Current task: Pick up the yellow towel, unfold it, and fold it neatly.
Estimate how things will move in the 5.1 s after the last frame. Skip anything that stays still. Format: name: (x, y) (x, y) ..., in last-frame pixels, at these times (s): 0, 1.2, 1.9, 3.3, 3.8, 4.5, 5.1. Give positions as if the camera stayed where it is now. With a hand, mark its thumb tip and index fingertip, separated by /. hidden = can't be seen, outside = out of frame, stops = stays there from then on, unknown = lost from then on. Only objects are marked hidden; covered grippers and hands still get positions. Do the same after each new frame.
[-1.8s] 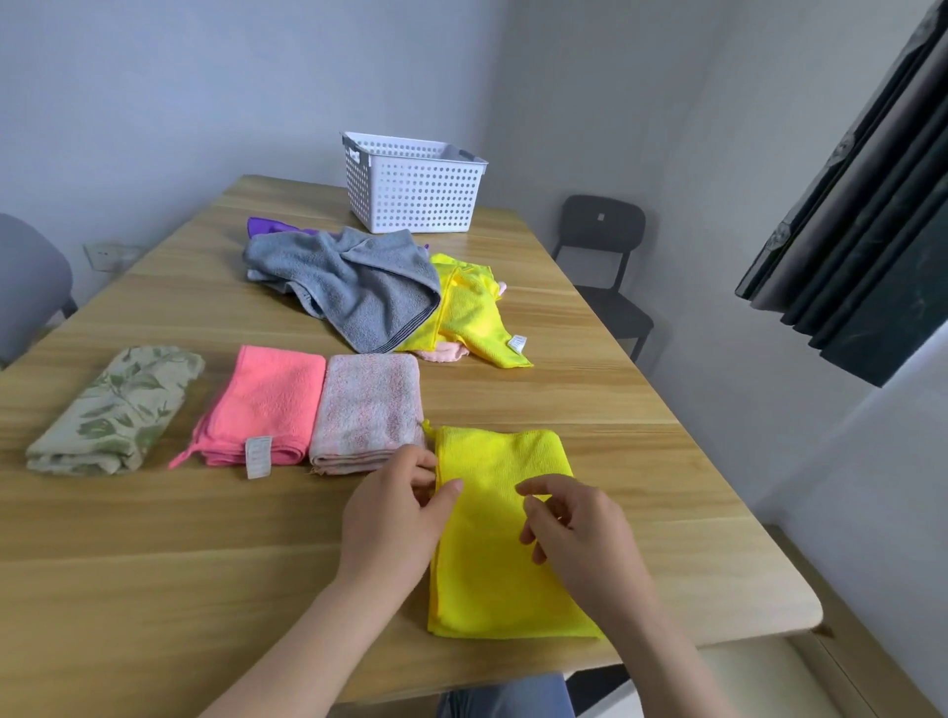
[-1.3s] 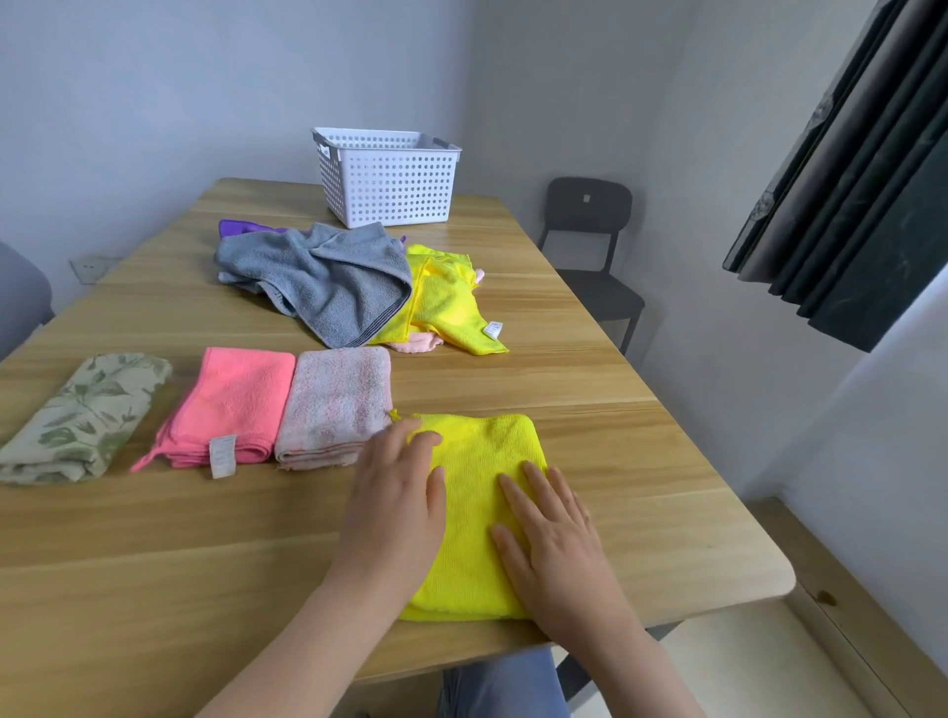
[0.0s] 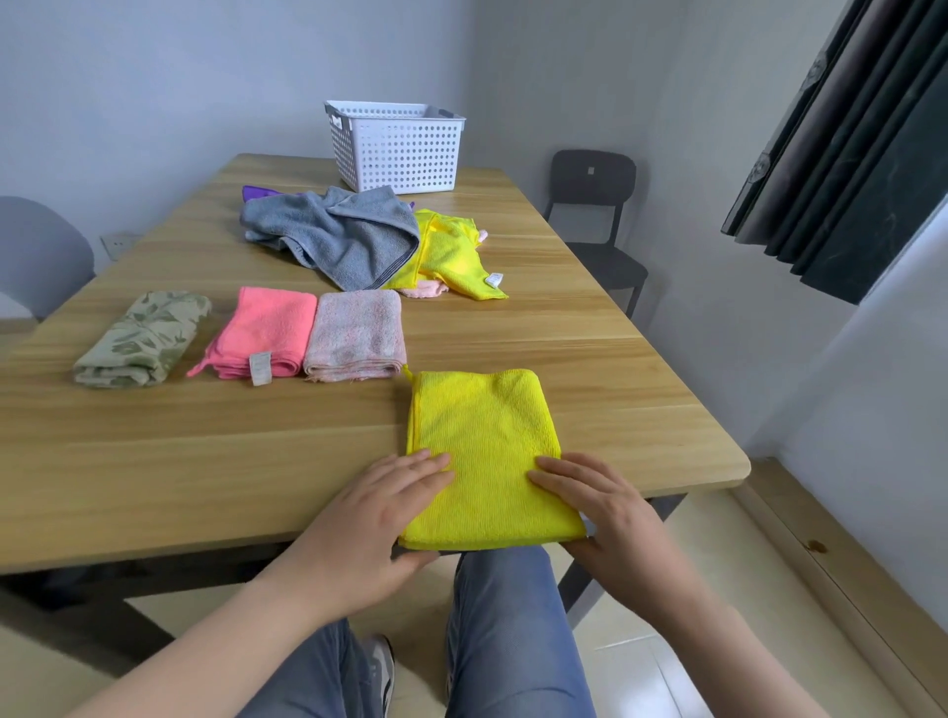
yellow towel: (484, 456) (488, 437) (499, 442) (506, 431) (461, 355) (457, 345) (457, 345)
left hand: (444, 554)/(455, 471) (434, 376)/(408, 408) (452, 385)/(461, 369) (416, 400)/(432, 388) (382, 347)/(387, 338) (374, 303)/(375, 305) (354, 240)/(355, 237)
right hand: (548, 534)/(527, 471) (540, 400)/(558, 431) (547, 390)/(565, 433) (518, 411)/(550, 408) (473, 341)/(504, 319) (468, 283)/(495, 265) (399, 226)/(411, 219)

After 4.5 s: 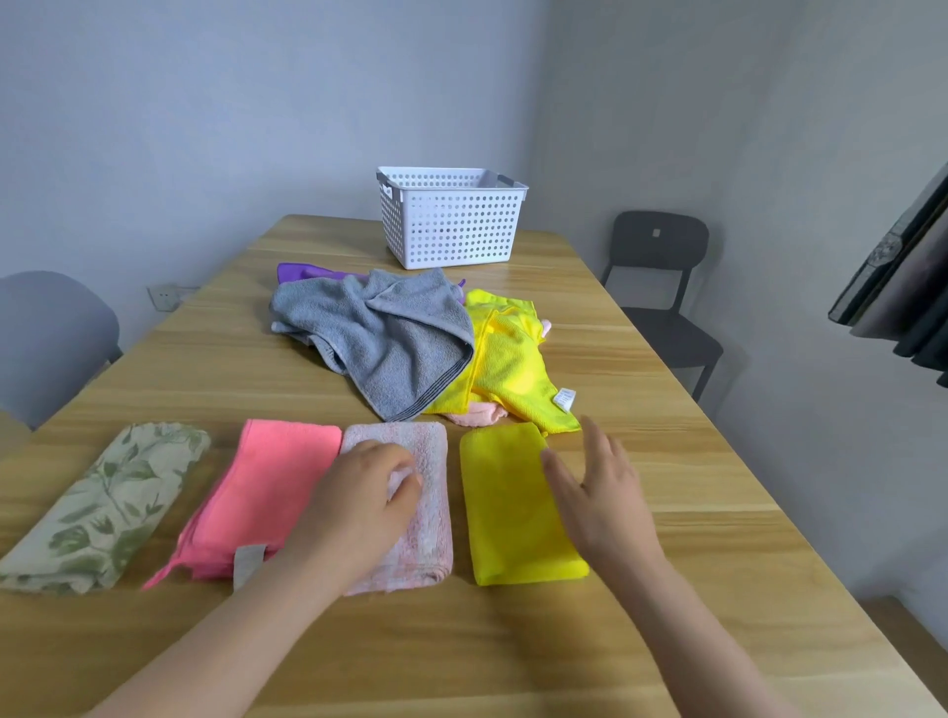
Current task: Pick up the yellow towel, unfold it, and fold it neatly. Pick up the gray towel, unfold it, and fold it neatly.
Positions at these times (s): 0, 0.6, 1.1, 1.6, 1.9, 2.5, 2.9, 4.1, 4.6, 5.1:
gray towel: (387, 333) (386, 324) (376, 290) (478, 279) (651, 377) (579, 560) (555, 524) (545, 517) (541, 501) (608, 480)
left hand: (413, 470)/(414, 465) (394, 361)/(396, 355) (360, 343)/(366, 337) (403, 289)/(374, 235) (504, 318)/(485, 242) (565, 523)/(571, 491) (551, 511)/(560, 488) (529, 415)/(532, 428) (519, 424)/(512, 410) (501, 298)/(489, 303)
right hand: (545, 448)/(580, 412) (451, 337)/(466, 325) (471, 232)/(459, 239) (603, 22)/(605, 101) outside (713, 577)/(713, 511) (626, 568)/(634, 517) (651, 471)/(650, 446) (609, 447)/(606, 456) (759, 309)/(730, 333)

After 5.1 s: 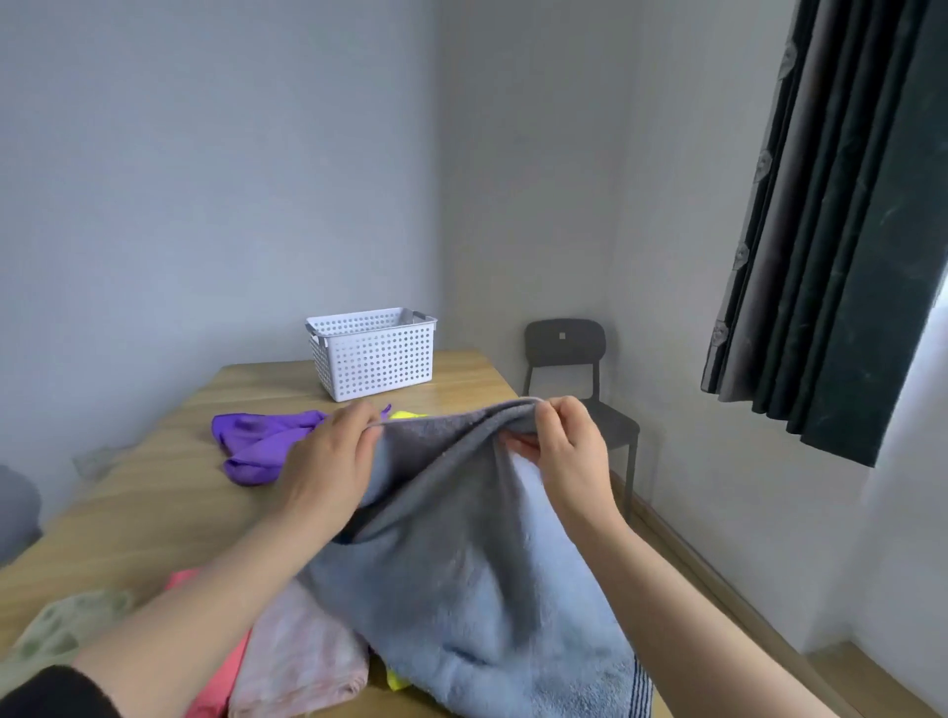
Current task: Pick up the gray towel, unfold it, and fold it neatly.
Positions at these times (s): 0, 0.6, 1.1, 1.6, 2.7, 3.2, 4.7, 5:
gray towel: (467, 555) (414, 624) (465, 659) outside outside outside outside outside
left hand: (375, 427)/(369, 431) (179, 257)/(193, 293) (321, 395)/(323, 409) (387, 595)/(387, 560) outside outside outside outside
right hand: (545, 409)/(533, 428) (583, 168)/(560, 197) (552, 366)/(540, 380) (588, 580)/(575, 562) (531, 709)/(559, 627) outside outside outside

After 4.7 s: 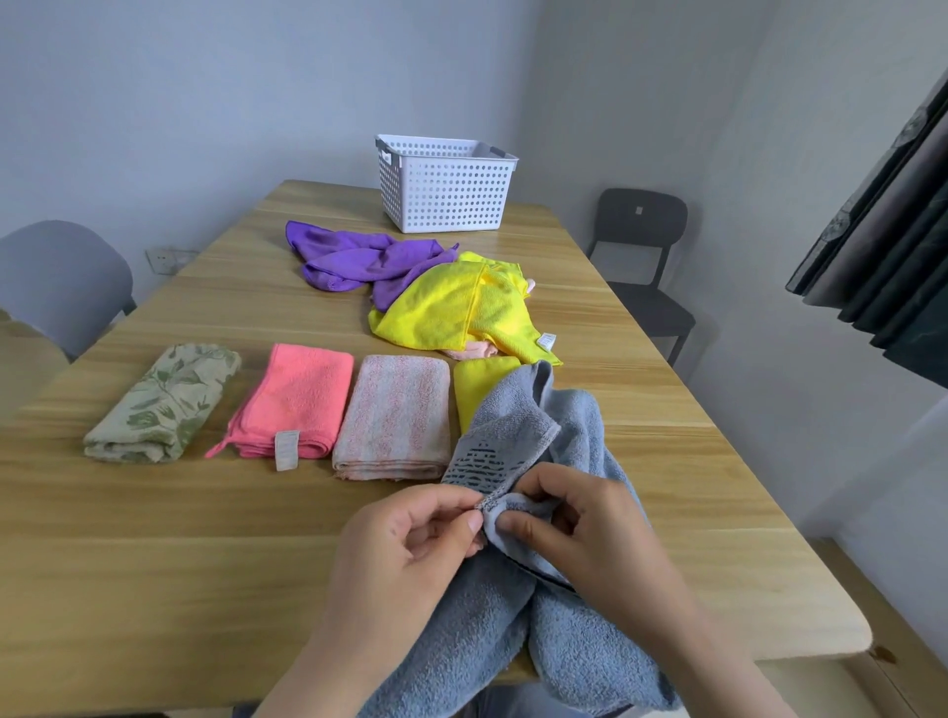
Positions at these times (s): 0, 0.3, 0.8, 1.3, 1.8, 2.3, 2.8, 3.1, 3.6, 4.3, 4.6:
gray towel: (521, 570) (524, 572) (539, 552) (541, 458) (621, 318) (645, 368) (535, 431) (515, 431) (545, 400) hidden (629, 538)
left hand: (482, 518)/(488, 501) (490, 528)/(492, 508) (484, 473)/(491, 441) (525, 285)/(534, 259) outside outside (431, 38)/(464, 29) (340, 121)/(362, 113) (263, 92)/(284, 76) outside outside
right hand: (499, 522)/(524, 523) (497, 523)/(520, 519) (526, 480)/(508, 408) (549, 347)/(549, 282) (647, 215)/(639, 156) (690, 267)/(719, 289) (608, 408)/(694, 420) (666, 399)/(753, 431) (776, 237)/(787, 240) outside outside

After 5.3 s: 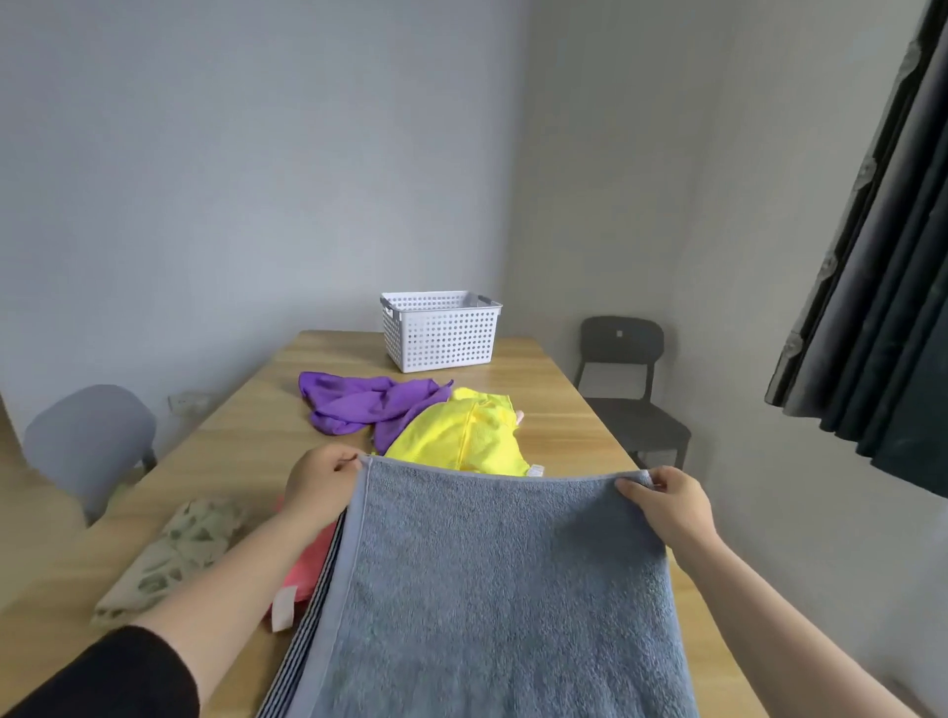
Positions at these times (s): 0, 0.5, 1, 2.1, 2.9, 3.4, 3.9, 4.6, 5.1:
gray towel: (496, 600) (481, 664) (481, 664) (481, 680) (472, 676) (459, 679) (468, 685) (551, 671) (547, 661)
left hand: (353, 461)/(362, 455) (344, 511)/(349, 509) outside outside outside outside outside outside/(517, 699) outside
right hand: (619, 479)/(640, 497) (538, 513)/(532, 499) (370, 697)/(360, 704) (299, 670)/(267, 666) (277, 658)/(268, 640) (324, 604)/(319, 583) (391, 527)/(392, 514) (560, 498)/(541, 482) (610, 533)/(592, 527)

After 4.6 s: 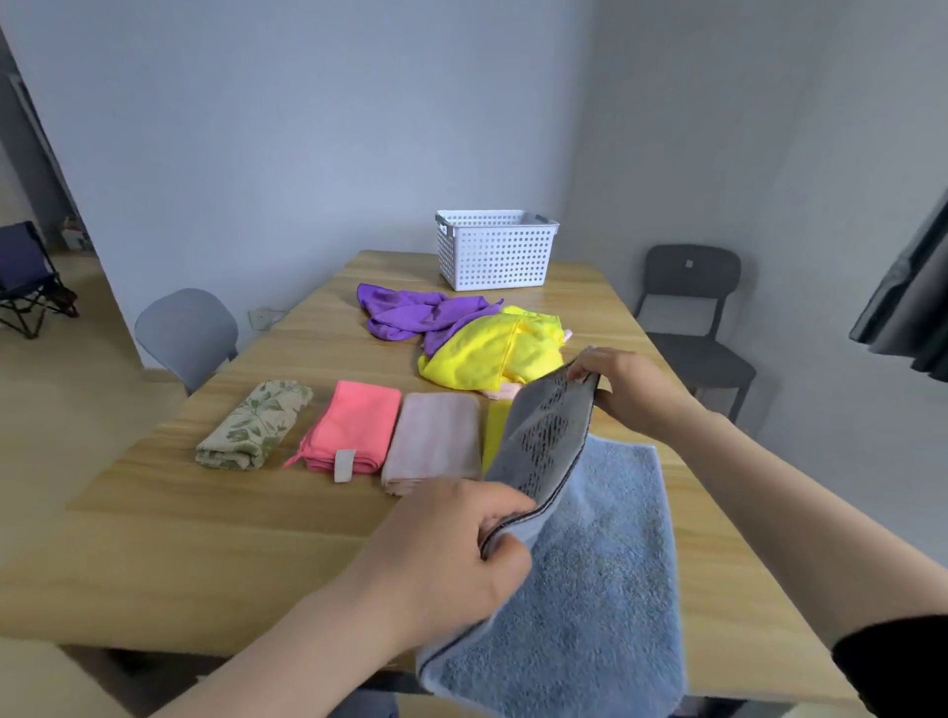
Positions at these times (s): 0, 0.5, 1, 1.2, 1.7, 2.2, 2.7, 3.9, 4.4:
gray towel: (570, 540) (582, 539) (570, 550) (572, 549) (583, 554) (579, 551) (597, 579) (588, 590) (583, 595)
left hand: (508, 538)/(528, 529) (624, 615)/(613, 601) (678, 697)/(642, 676) (690, 705)/(662, 684) outside/(741, 681) (682, 648)/(697, 631) (530, 554)/(501, 531) (533, 520)/(515, 538) (530, 526)/(516, 534)
right hand: (594, 394)/(576, 378) (642, 430)/(625, 426) (647, 462)/(632, 449) (643, 463)/(628, 451) (651, 459)/(639, 441) (673, 473)/(666, 434) (743, 688)/(731, 693) outside outside

